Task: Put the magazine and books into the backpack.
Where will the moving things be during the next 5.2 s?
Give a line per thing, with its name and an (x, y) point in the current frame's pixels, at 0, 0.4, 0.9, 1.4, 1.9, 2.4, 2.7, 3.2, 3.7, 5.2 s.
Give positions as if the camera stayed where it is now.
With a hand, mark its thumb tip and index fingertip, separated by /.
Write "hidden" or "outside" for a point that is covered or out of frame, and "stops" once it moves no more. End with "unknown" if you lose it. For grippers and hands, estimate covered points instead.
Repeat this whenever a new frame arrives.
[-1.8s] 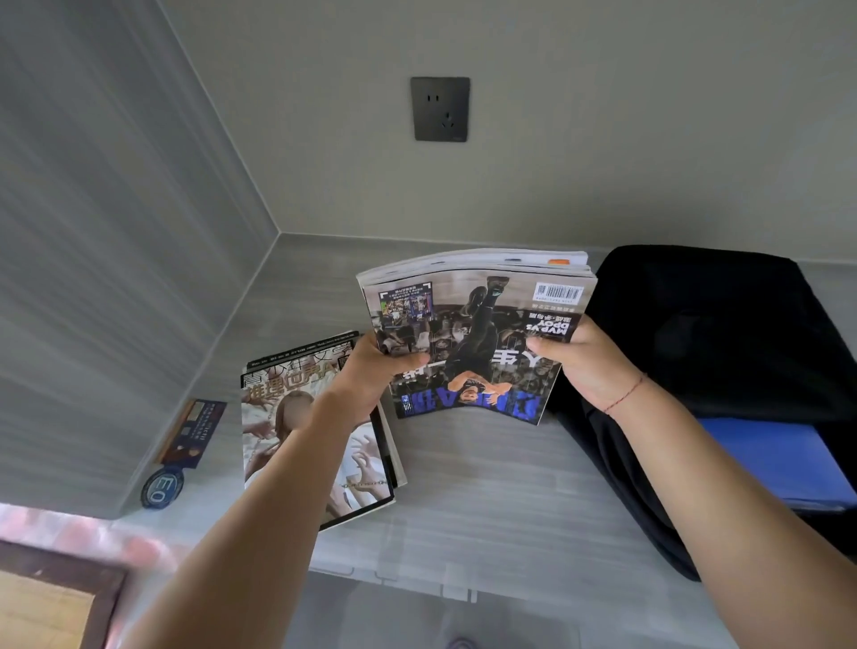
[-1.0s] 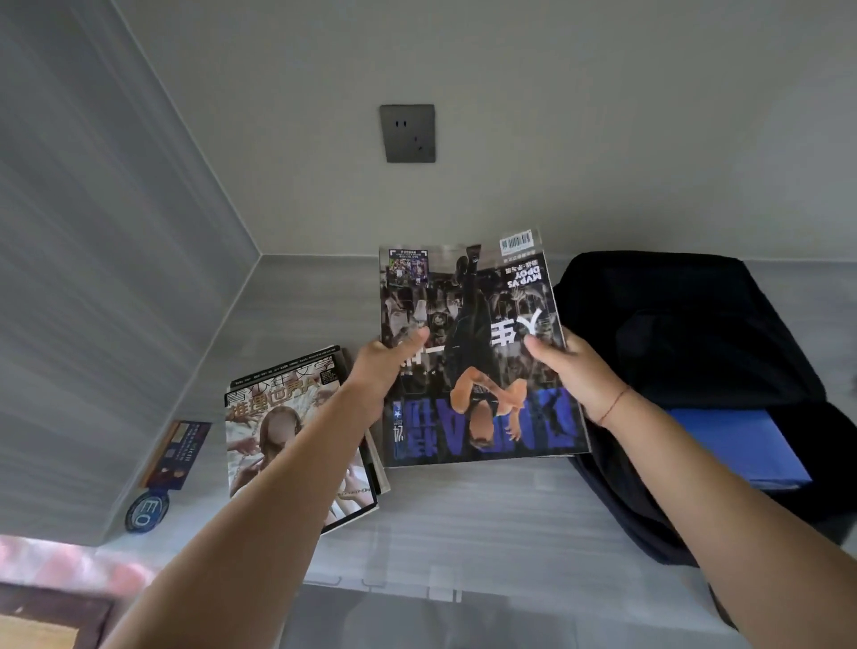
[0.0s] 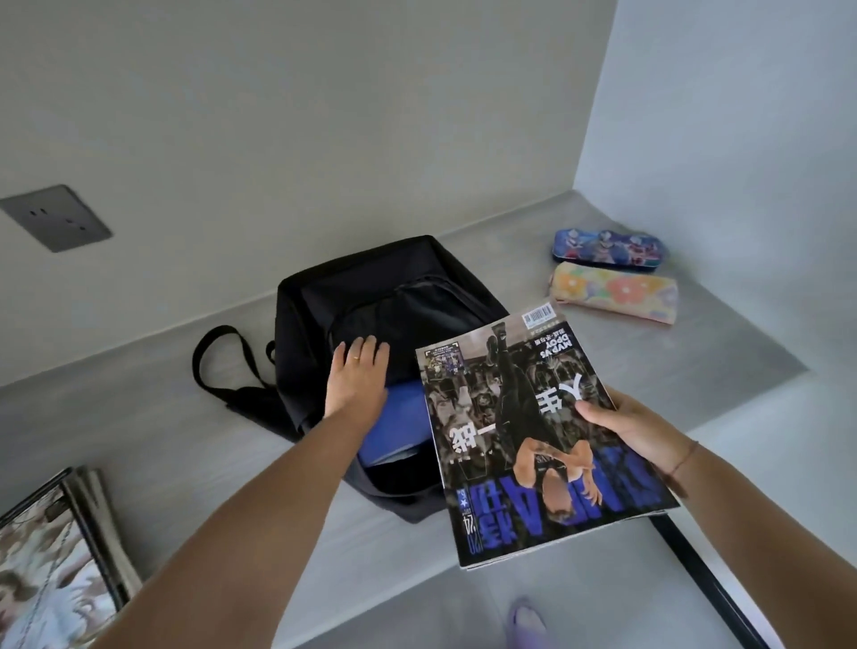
stack of magazines with dark basketball cover: (529, 431) (488, 444) (449, 423) (438, 388) (428, 382) (411, 373) (394, 396) stops
stack of magazines with white illustrated cover: (40, 582) (40, 582) (40, 582) (40, 582) (40, 582) (40, 582) (40, 582) (40, 582) (36, 608) (213, 452)
black Nike backpack: (395, 361) (398, 335) (394, 323) (400, 333) (407, 354) (404, 356) (402, 357) (367, 379) stops
left hand: (382, 380)/(380, 341) (338, 272)/(340, 301) (373, 284)/(364, 282) (400, 278)/(382, 287) (385, 312)/(385, 317) (387, 313)/(390, 313) (338, 338)/(327, 326) (32, 549)/(37, 530) outside (185, 495)/(164, 486)
right hand: (573, 405)/(558, 396) (537, 399)/(522, 406) (486, 385)/(476, 398) (465, 344)/(460, 352) (480, 379)/(481, 336) (455, 345)/(456, 321) (392, 347)/(374, 341) (117, 516)/(141, 490) (64, 571)/(107, 546) (259, 474)/(250, 454)

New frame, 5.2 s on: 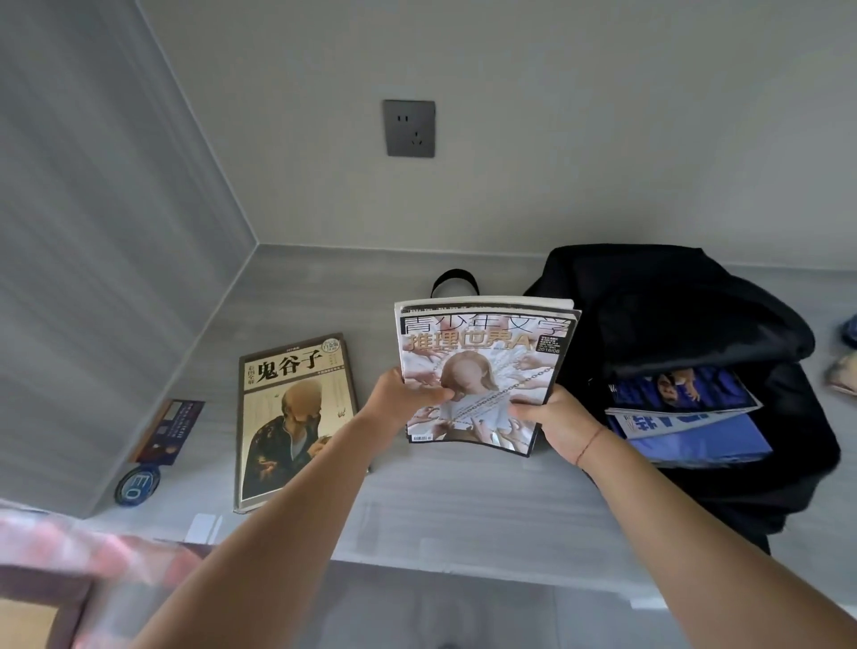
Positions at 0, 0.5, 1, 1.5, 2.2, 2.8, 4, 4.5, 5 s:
stack of magazines with white illustrated cover: (479, 375) (514, 363) (770, 409) (817, 486) (680, 381) (672, 359) (654, 387) stops
beige book with robed man on cover: (295, 422) (295, 422) (295, 422) (295, 422) (295, 422) (295, 422) (304, 418) (312, 408) (470, 325)
black Nike backpack: (676, 375) (676, 375) (676, 375) (691, 374) (706, 378) (684, 380) (623, 362) stops
left hand: (452, 399)/(436, 383) (486, 357)/(476, 367) (618, 374)/(617, 338) (664, 317)/(648, 323) (693, 291)/(677, 307) (691, 311)/(680, 317) (242, 422)/(249, 436) (287, 407)/(277, 413) (441, 330)/(427, 338)
right hand: (507, 412)/(506, 391) (559, 385)/(549, 366) (847, 439)/(794, 412) outside (722, 362)/(717, 365) (721, 361)/(718, 367) (339, 399)/(339, 411) (344, 398)/(353, 409) (506, 317)/(505, 322)

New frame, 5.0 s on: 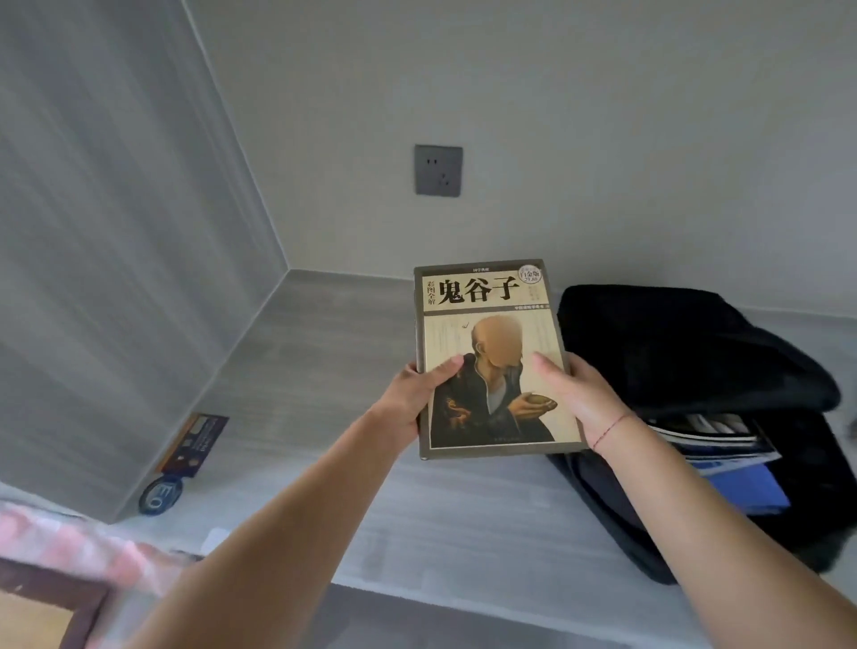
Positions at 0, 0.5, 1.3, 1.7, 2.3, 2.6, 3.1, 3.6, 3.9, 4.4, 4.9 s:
beige book with robed man on cover: (493, 359) (787, 438) (839, 522) (728, 464) (710, 398) (707, 393) (718, 404) hidden hidden hidden hidden
black Nike backpack: (696, 408) (696, 408) (686, 415) (690, 422) (703, 429) (709, 433) (698, 437) (706, 431) (710, 433) (707, 437) (694, 423)
left hand: (464, 362)/(451, 368) (713, 372)/(720, 420) (722, 318)/(690, 342) (724, 327)/(691, 346) (722, 318)/(686, 331) (734, 338)/(705, 344) (661, 354)/(621, 335) (681, 415)/(687, 407) (652, 473)/(685, 486) (656, 368)/(639, 343) (706, 368)/(687, 347)
right hand: (529, 353)/(528, 358) outside/(843, 454) outside (780, 446)/(755, 457) (760, 389)/(745, 391) (744, 421)/(748, 401) (839, 357)/(847, 352) (854, 437)/(829, 422) outside/(829, 475) (786, 378)/(765, 355) (783, 424)/(754, 405)

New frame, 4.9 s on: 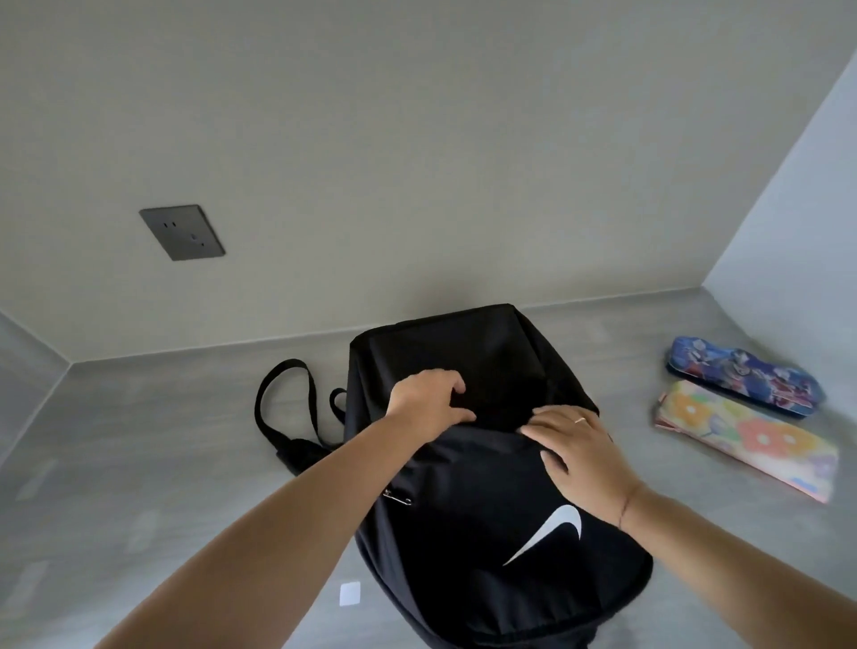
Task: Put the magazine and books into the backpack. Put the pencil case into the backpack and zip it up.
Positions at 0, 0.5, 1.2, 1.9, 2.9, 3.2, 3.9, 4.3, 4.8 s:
black Nike backpack: (482, 462) (478, 466) (476, 425) (476, 425) (480, 457) (483, 460) (483, 458) (474, 460) (453, 404)
floral fabric pencil case: (747, 438) (747, 438) (747, 438) (743, 431) (572, 475) (509, 405) (473, 391) (444, 393) (444, 393)
left hand: (473, 407)/(461, 384) (468, 360)/(469, 357) (637, 378)/(624, 358) (709, 401)/(683, 384) (459, 348)/(458, 346) (469, 353)/(469, 352) (412, 388)/(418, 383) (414, 391)/(417, 377) (637, 362)/(629, 346)
right hand: (545, 451)/(521, 435) (550, 461)/(519, 440) (694, 400)/(704, 387) (778, 438)/(771, 443) (558, 444)/(540, 458) (510, 377)/(505, 394) (452, 394)/(453, 396) (472, 404)/(453, 398) (763, 386)/(771, 379)

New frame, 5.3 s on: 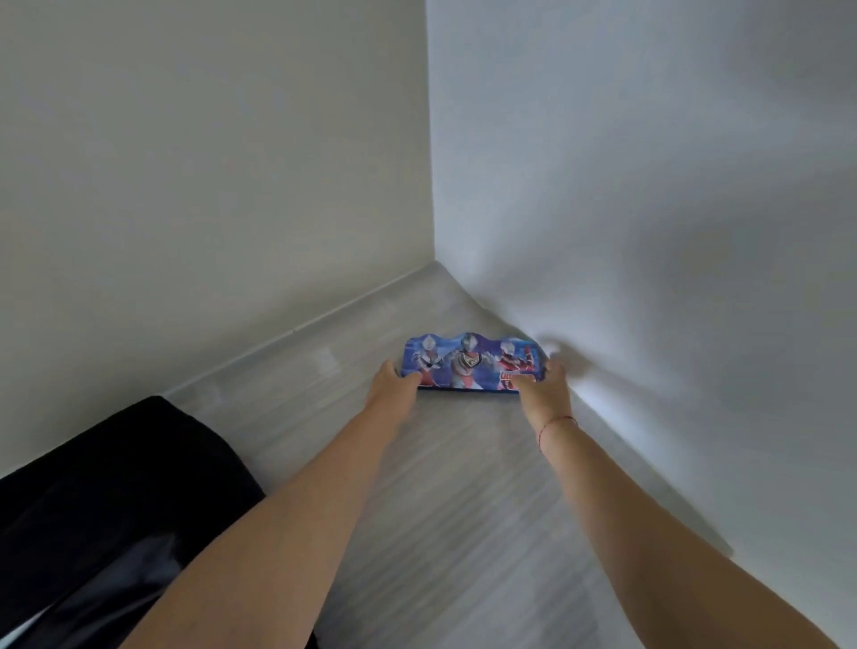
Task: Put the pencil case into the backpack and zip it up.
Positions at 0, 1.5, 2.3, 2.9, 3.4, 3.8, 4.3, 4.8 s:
black Nike backpack: (114, 535) (165, 635) (188, 623) (190, 636) (170, 644) (176, 641) (188, 633) (200, 625)
blue cartoon pencil tin: (471, 364) hidden outside outside hidden hidden hidden hidden
left hand: (420, 374)/(411, 377) outside outside outside outside outside outside outside
right hand: (512, 379)/(530, 362) outside (63, 612)/(70, 628) (27, 584)/(94, 574) outside (25, 585)/(86, 587) (23, 642)/(26, 599) outside

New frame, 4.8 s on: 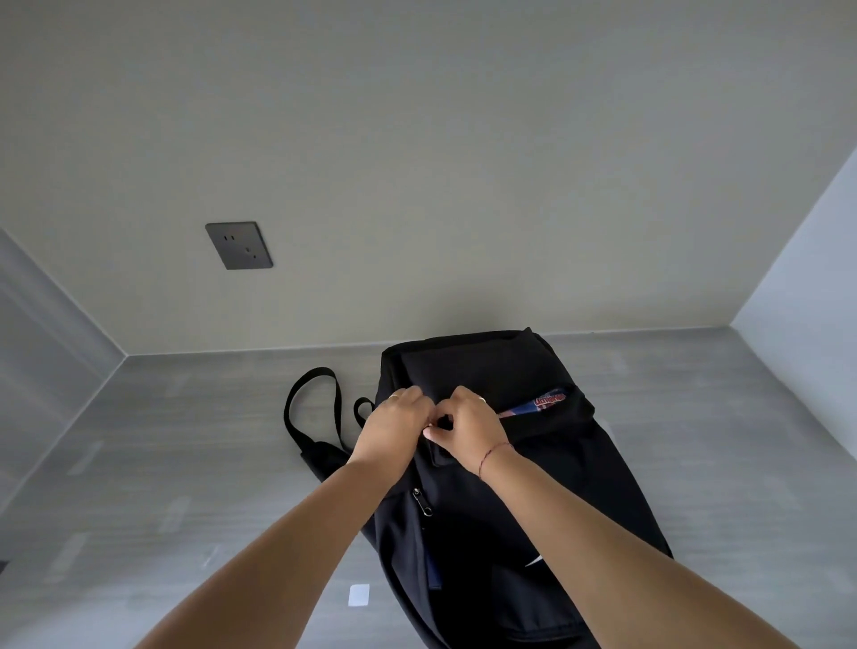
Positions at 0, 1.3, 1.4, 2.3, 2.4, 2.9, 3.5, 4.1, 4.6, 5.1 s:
black Nike backpack: (506, 479) (501, 478) (501, 479) (514, 490) (511, 485) (494, 494) (508, 513) (521, 527) (532, 526) (537, 513)
left hand: (416, 428)/(431, 414) (497, 406)/(485, 381) (514, 401)/(506, 380) (388, 427)/(387, 435) (385, 452)/(381, 464) (416, 486)/(410, 521) (454, 513)/(436, 541) (458, 557)/(431, 538) (577, 628)/(564, 615) (685, 571)/(650, 553)
right hand: (425, 425)/(430, 417) (544, 372)/(555, 387) (545, 371)/(555, 386) (420, 490)/(439, 504) (411, 506)/(437, 533) (414, 508)/(415, 538) (481, 607)/outside (628, 635)/outside (698, 607)/(696, 612) (703, 572)/(692, 573)

